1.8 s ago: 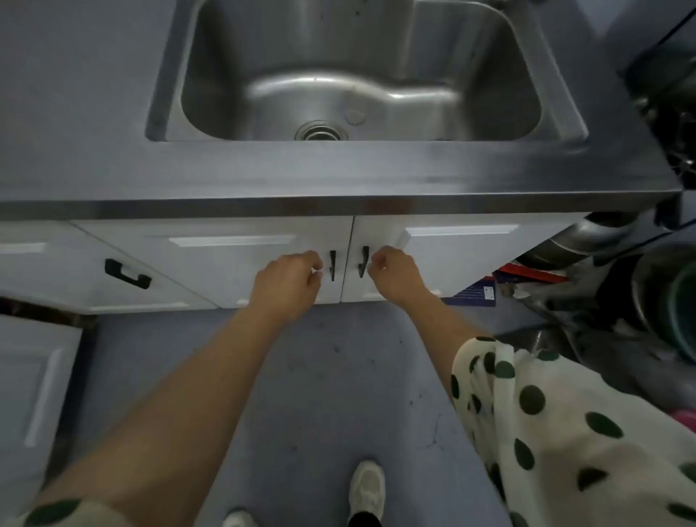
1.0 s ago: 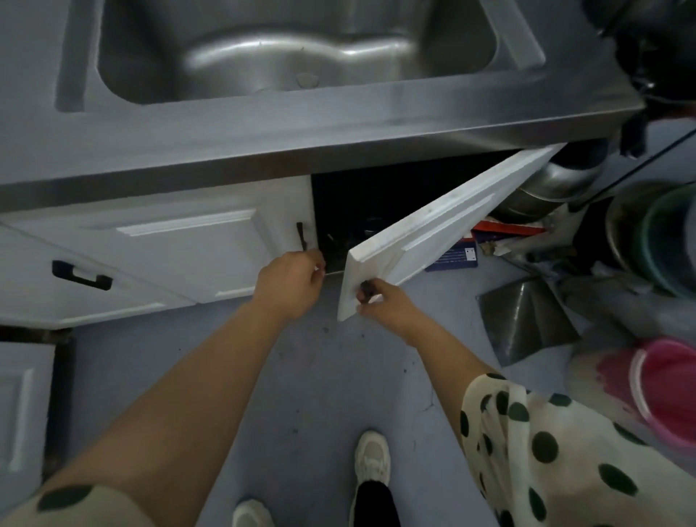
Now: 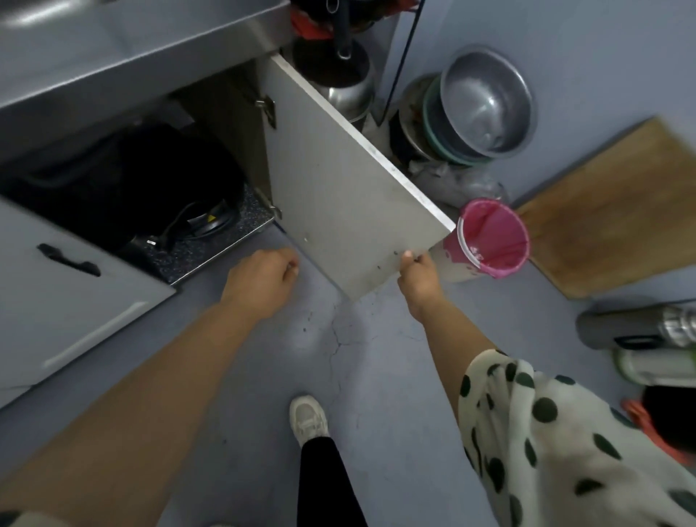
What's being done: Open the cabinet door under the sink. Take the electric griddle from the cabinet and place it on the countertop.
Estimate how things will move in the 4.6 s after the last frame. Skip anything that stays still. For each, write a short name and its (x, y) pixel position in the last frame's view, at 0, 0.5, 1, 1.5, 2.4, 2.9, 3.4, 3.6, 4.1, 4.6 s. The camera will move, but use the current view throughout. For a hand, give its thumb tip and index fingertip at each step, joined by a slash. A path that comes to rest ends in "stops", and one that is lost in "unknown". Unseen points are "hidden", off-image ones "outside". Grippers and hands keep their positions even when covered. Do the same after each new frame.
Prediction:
white cabinet door: (343, 196) (345, 187) (376, 152) stops
white cabinet door: (54, 299) (54, 299) (54, 299) outside outside outside outside outside outside outside
left hand: (291, 267)/(292, 265) (286, 248)/(287, 246) (158, 220)/(163, 221) (80, 231)/(86, 226) (79, 496)/(98, 472) outside outside outside outside (63, 305)/(69, 296)
right hand: (405, 252)/(401, 248) (389, 250)/(388, 242) (247, 206)/(233, 202) (198, 201)/(187, 203) (141, 354)/(121, 360) (60, 457)/(52, 454) (3, 478)/outside outside (118, 296)/(93, 302) (182, 230)/(159, 234)

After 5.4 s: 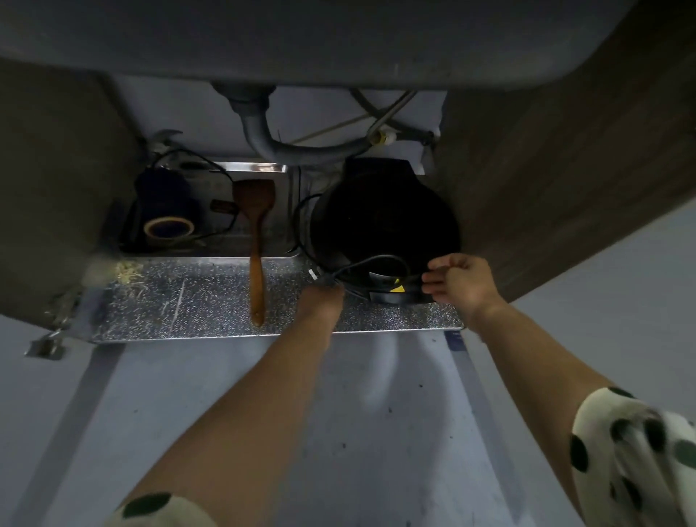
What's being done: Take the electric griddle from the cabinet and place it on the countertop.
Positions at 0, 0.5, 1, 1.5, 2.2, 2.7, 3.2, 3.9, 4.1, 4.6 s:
black electric griddle: (384, 230) (384, 230) (384, 230) (384, 230) (389, 233) (388, 234) (394, 251) (426, 281) (423, 358) hidden
left hand: (337, 286)/(344, 291) (343, 256)/(343, 263) (334, 253)/(346, 254) (326, 270)/(320, 266) (338, 284)/(340, 273) (335, 288)/(335, 270) (328, 313)/(337, 288) (293, 454)/(295, 378) outside/(253, 460) unknown
right hand: (443, 275)/(428, 267) (444, 259)/(430, 257) (441, 273)/(433, 273) (421, 277)/(430, 281) (417, 293)/(414, 285) (418, 291)/(415, 281) (433, 316)/(427, 302) (547, 425)/(524, 390) outside unknown

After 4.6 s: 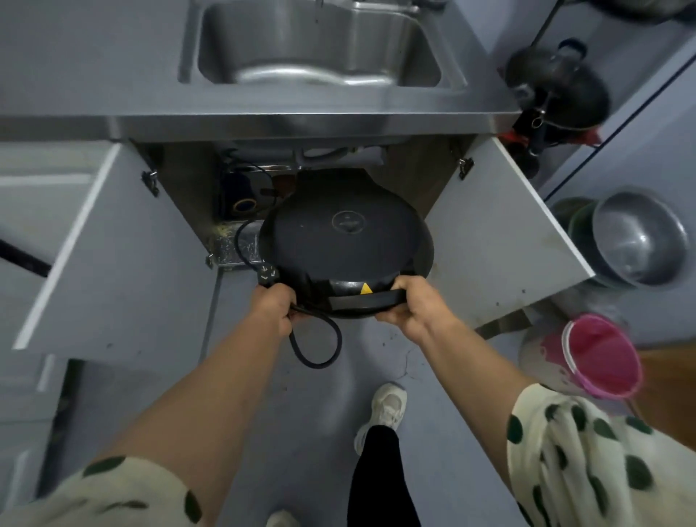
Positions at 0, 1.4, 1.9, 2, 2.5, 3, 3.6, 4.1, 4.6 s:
black electric griddle: (346, 241) outside outside outside outside outside outside stops
left hand: (292, 307)/(293, 280) outside outside outside outside outside outside outside outside
right hand: (390, 292)/(385, 282) outside outside outside outside outside outside outside outside

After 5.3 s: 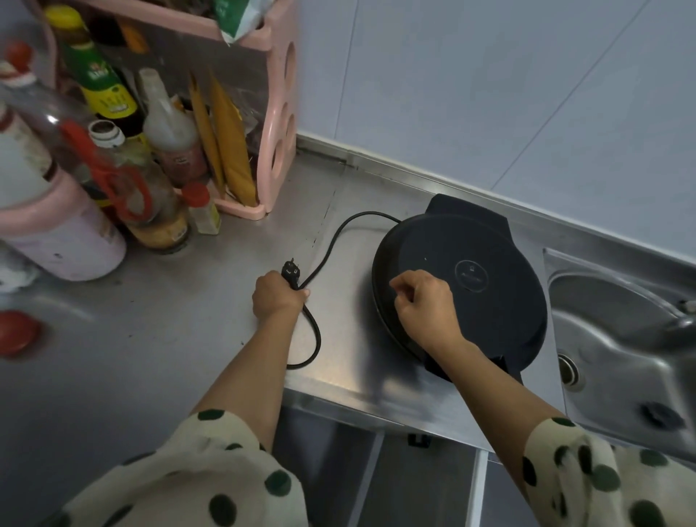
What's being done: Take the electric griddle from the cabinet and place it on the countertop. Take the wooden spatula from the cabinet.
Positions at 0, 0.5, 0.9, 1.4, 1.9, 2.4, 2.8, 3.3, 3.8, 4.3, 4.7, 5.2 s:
wooden spatula: (491, 432) (491, 432) (491, 432) (491, 432) (491, 432) (491, 432) (491, 432) (491, 432) (479, 410) (483, 411) (504, 427) (558, 474)
left hand: (310, 291)/(290, 292) (325, 277)/(308, 274) (403, 340)/(424, 347) outside outside outside outside (481, 477)/(493, 486) (458, 454)/(468, 461) (456, 448)/(467, 455) (481, 462)/(494, 470) (549, 520)/outside
right hand: (407, 294)/(393, 284) (423, 297)/(405, 287) (528, 368)/(504, 356) outside outside outside (601, 514)/(593, 514) (513, 458)/(509, 466) (480, 430)/(482, 429) (479, 421)/(480, 428) (500, 437)/(502, 445) (550, 487)/(559, 494)

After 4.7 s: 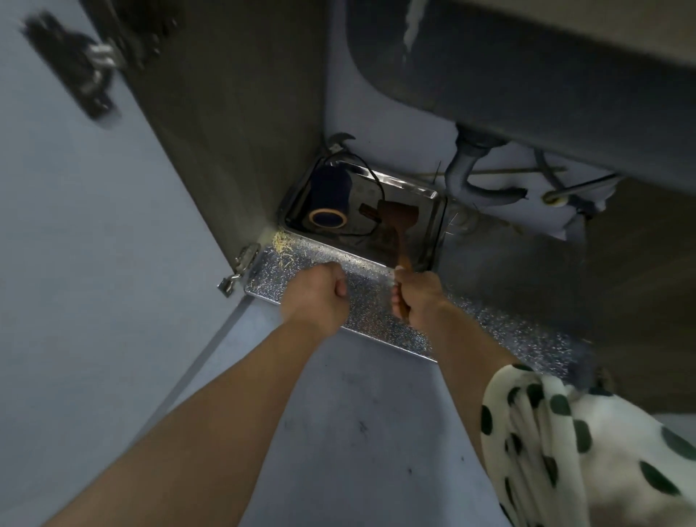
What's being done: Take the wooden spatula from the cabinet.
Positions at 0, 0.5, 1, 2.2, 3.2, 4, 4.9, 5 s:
white cabinet door: (92, 250) (92, 250) (92, 250) (226, 283) (299, 248) (278, 222) (296, 225) (296, 225)
wooden spatula: (401, 252) (433, 238) (356, 351) hidden hidden hidden hidden hidden
left hand: (329, 291)/(340, 295) (326, 285)/(347, 283) unknown
right hand: (396, 272)/(395, 283) (419, 282)/(427, 280) unknown

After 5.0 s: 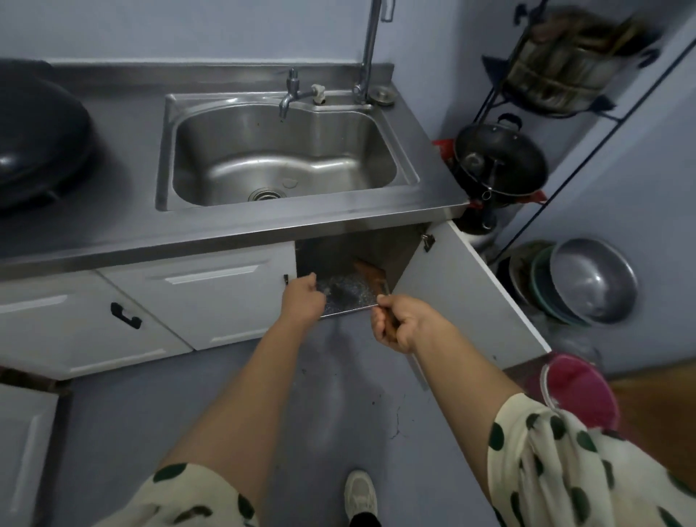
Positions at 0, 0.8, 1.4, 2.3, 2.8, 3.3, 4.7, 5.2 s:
white cabinet door: (468, 293) (468, 293) (469, 299) (413, 290) (388, 275) (373, 264) stops
wooden spatula: (382, 293) (631, 288) (624, 296) (525, 300) (438, 293) (408, 285) (404, 283) (391, 286)
left hand: (317, 301)/(320, 286) (519, 286)/(528, 296) (549, 312)/(544, 316) (413, 317)/(413, 315) (359, 315)/(361, 302) (337, 288)/(335, 271) (340, 278)/(341, 275) (319, 285)/(319, 288)
right hand: (374, 303)/(379, 307) (615, 309)/(637, 322) (617, 314)/(621, 321) (515, 310)/(519, 314) (437, 300)/(434, 300) (407, 289)/(403, 288) (402, 285)/(399, 278) (386, 284)/(382, 281)

